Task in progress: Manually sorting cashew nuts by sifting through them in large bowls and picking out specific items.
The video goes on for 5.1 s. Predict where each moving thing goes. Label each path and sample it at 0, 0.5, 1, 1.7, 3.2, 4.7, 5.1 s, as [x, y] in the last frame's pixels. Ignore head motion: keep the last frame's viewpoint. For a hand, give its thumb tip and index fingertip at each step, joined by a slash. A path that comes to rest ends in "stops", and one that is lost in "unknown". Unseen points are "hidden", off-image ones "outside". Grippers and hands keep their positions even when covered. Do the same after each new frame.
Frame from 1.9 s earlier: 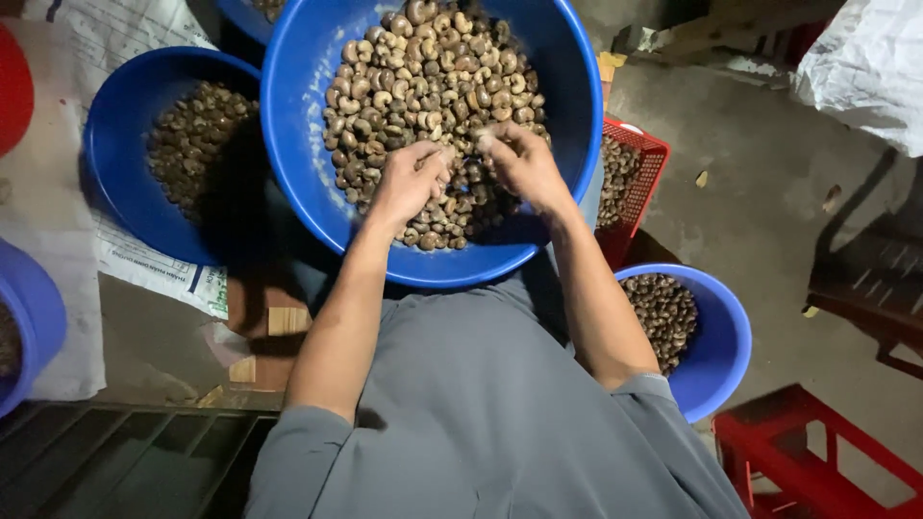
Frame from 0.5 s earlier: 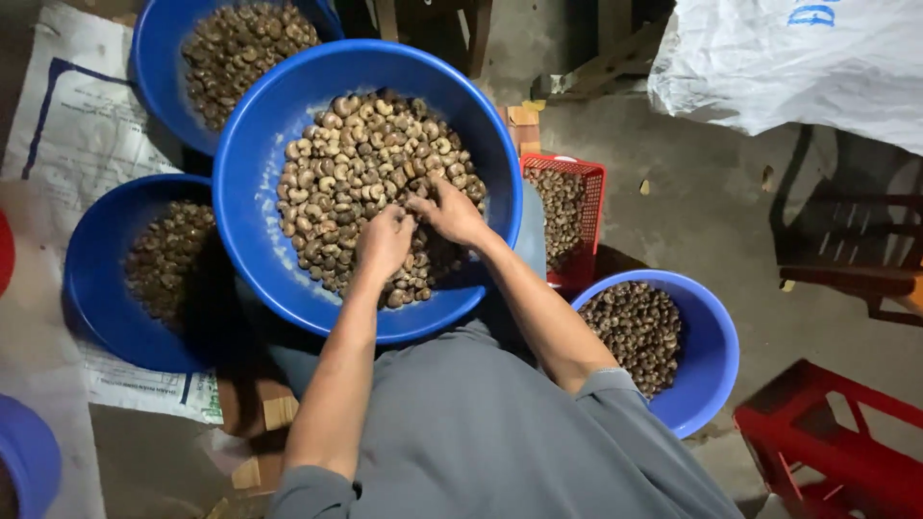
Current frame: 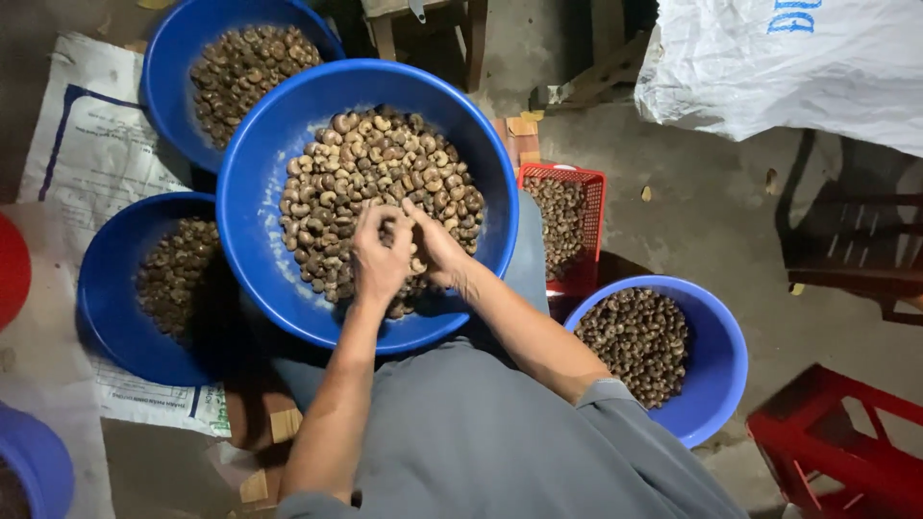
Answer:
handful of cashew nuts: [408, 251] [437, 232] [618, 270] hidden hidden hidden hidden
left hand: [399, 219]/[401, 221] [412, 222]/[409, 211] [410, 244]/[408, 234] [437, 248]/[435, 228] [415, 215]/[426, 224] [445, 267]/[442, 265] [442, 274]/[437, 270]
right hand: [401, 197]/[390, 224] [445, 188]/[422, 208] [637, 251]/[620, 257] [596, 263]/[610, 253] [427, 244]/[428, 225] [470, 235]/[466, 234] [463, 242]/[463, 239]

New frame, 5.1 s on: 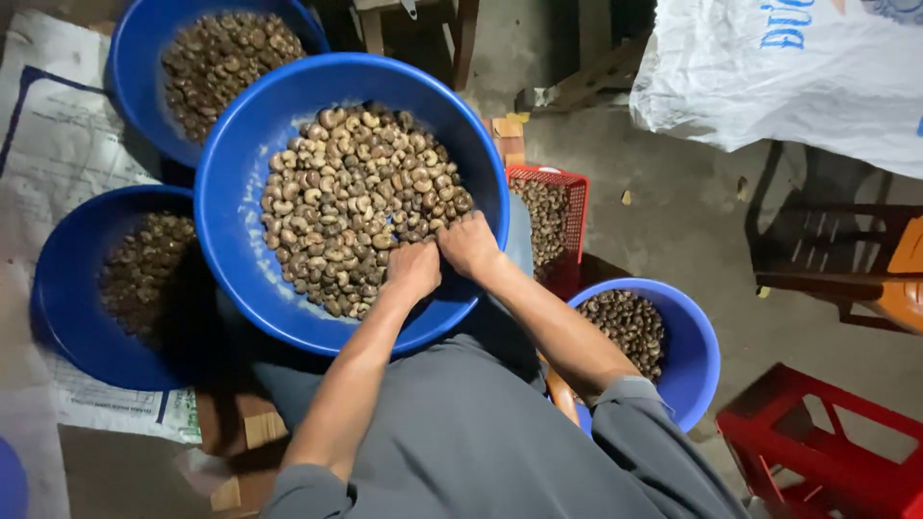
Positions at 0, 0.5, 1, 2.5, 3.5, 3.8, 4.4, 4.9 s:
left hand: [431, 269]/[424, 266] [429, 278]/[422, 278] [433, 272]/[426, 271] [431, 268]/[432, 270] [400, 241]/[403, 244] [398, 273]/[398, 269] [410, 278]/[400, 267] [412, 294]/[399, 287]
right hand: [452, 237]/[451, 235] [447, 235]/[445, 227] [442, 242]/[440, 220] [468, 198]/[468, 199] [435, 252]/[438, 229] [434, 210]/[449, 202] [439, 229]/[444, 227] [434, 248]/[440, 231]

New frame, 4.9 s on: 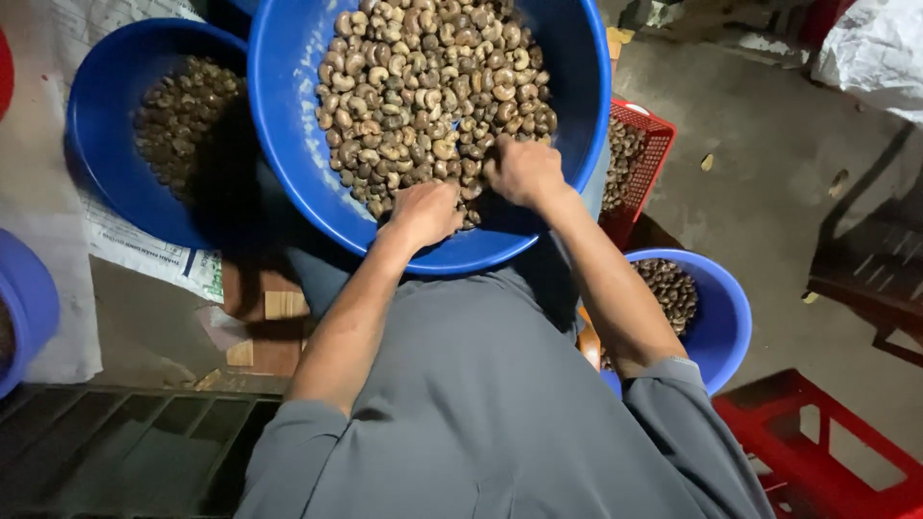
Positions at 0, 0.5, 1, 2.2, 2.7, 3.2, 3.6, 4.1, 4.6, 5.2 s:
handful of cashew nuts: hidden hidden hidden [495, 180] [661, 223] [665, 309] hidden hidden hidden hidden
left hand: [461, 214]/[447, 204] [455, 217]/[460, 198] [456, 210]/[451, 205] [497, 163]/[498, 144] [492, 200]/[504, 159] [477, 170]/[486, 159] [461, 141]/[465, 128] [474, 138]/[463, 138] [448, 131]/[446, 117] [441, 128]/[440, 133]
right hand: [495, 169]/[505, 152] [488, 146]/[503, 165] [479, 213]/[489, 203] [514, 124]/[496, 147] [695, 199]/[670, 198] [682, 300]/[676, 299] [674, 254]/[673, 247] [517, 150]/[517, 119] [484, 136]/[493, 121] [472, 148]/[485, 135]

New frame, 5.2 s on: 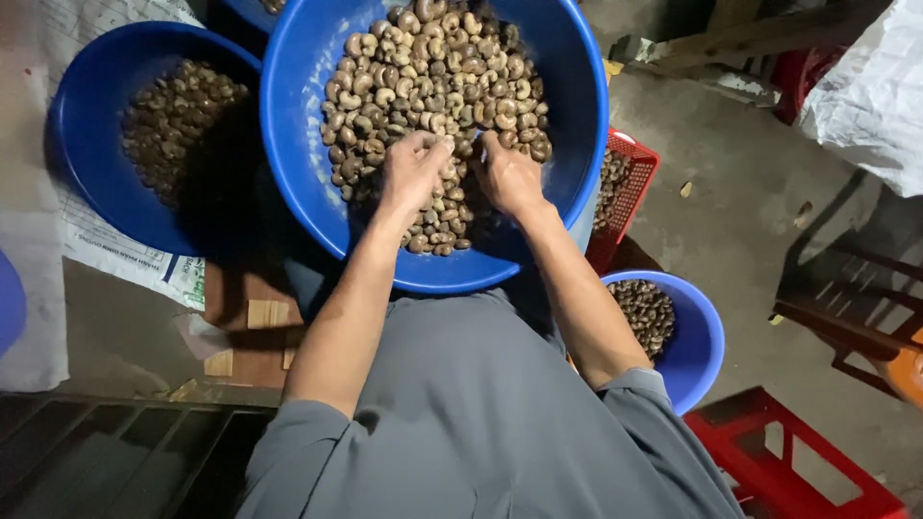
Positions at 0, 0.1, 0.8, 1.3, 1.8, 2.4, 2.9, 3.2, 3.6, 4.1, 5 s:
left hand: [448, 144]/[446, 148] [447, 152]/[446, 153] [454, 171]/[450, 155] [452, 177]/[440, 167] [472, 176]/[458, 184] [460, 125]/[466, 138] [458, 140]/[462, 136] [465, 148]/[468, 145] [476, 175]/[477, 170] [483, 190]/[473, 180] [475, 164]/[467, 157]
right hand: [475, 165]/[488, 152] [476, 170]/[487, 160] [481, 163]/[473, 153] [473, 156]/[470, 145] [530, 117]/[521, 114] [527, 180]/[536, 140] [509, 189]/[508, 179] [529, 156]/[530, 145] [514, 162]/[525, 147] [498, 179]/[503, 165] [555, 128]/[557, 147]

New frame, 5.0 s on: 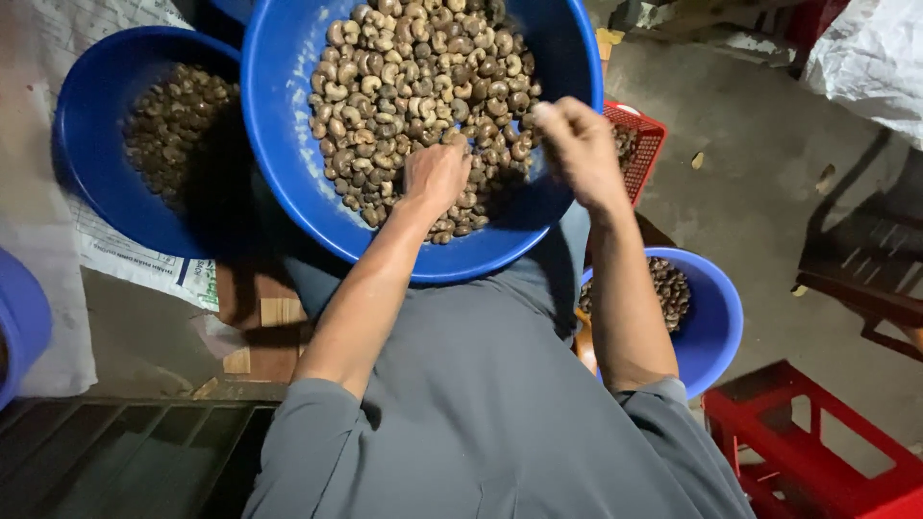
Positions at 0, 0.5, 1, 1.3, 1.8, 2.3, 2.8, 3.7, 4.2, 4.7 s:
handful of cashew nuts: hidden hidden hidden [576, 122] [610, 140] [617, 159] hidden hidden hidden hidden
left hand: [467, 155]/[459, 148] [459, 144]/[458, 139] [469, 180]/[465, 168] [468, 182]/[465, 163] [476, 156]/[474, 147] [502, 184]/[507, 170] [469, 138]/[481, 139] [492, 171]/[490, 165] [501, 170]/[497, 172] [467, 150]/[471, 153]
right hand: [539, 112]/[544, 132] [485, 155]/[479, 148] [483, 143]/[485, 131] [568, 93]/[556, 85] [633, 91]/[608, 117] [629, 109]/[612, 121] [533, 156]/[532, 159] [542, 111]/[542, 113] [545, 118]/[543, 120] [525, 151]/[526, 154]

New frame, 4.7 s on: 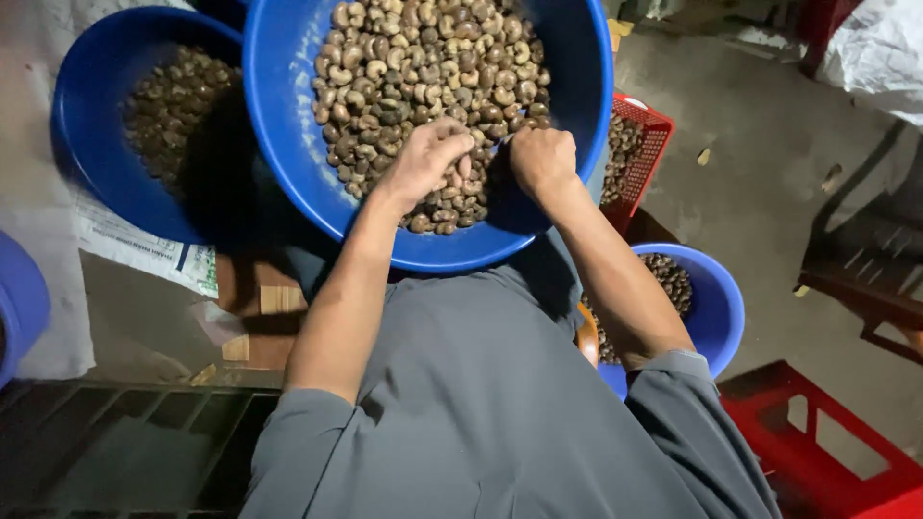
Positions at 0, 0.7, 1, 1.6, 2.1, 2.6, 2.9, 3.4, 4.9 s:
handful of cashew nuts: hidden [477, 150] [495, 146] [664, 227] [669, 310] hidden hidden hidden hidden
left hand: [469, 142]/[473, 145] [449, 100]/[457, 102] [481, 103]/[497, 99] [487, 163]/[482, 166] [485, 172]/[479, 166] [451, 177]/[442, 178] [431, 183]/[422, 185] [427, 170]/[424, 172] [438, 120]/[441, 100]
right hand: [529, 144]/[529, 147] [492, 112]/[468, 126] [512, 92]/[489, 116] [695, 201]/[669, 204] [694, 300]/[682, 298] [655, 201]/[665, 191] [475, 197]/[470, 154] [454, 177]/[459, 132] [480, 121]/[488, 112]

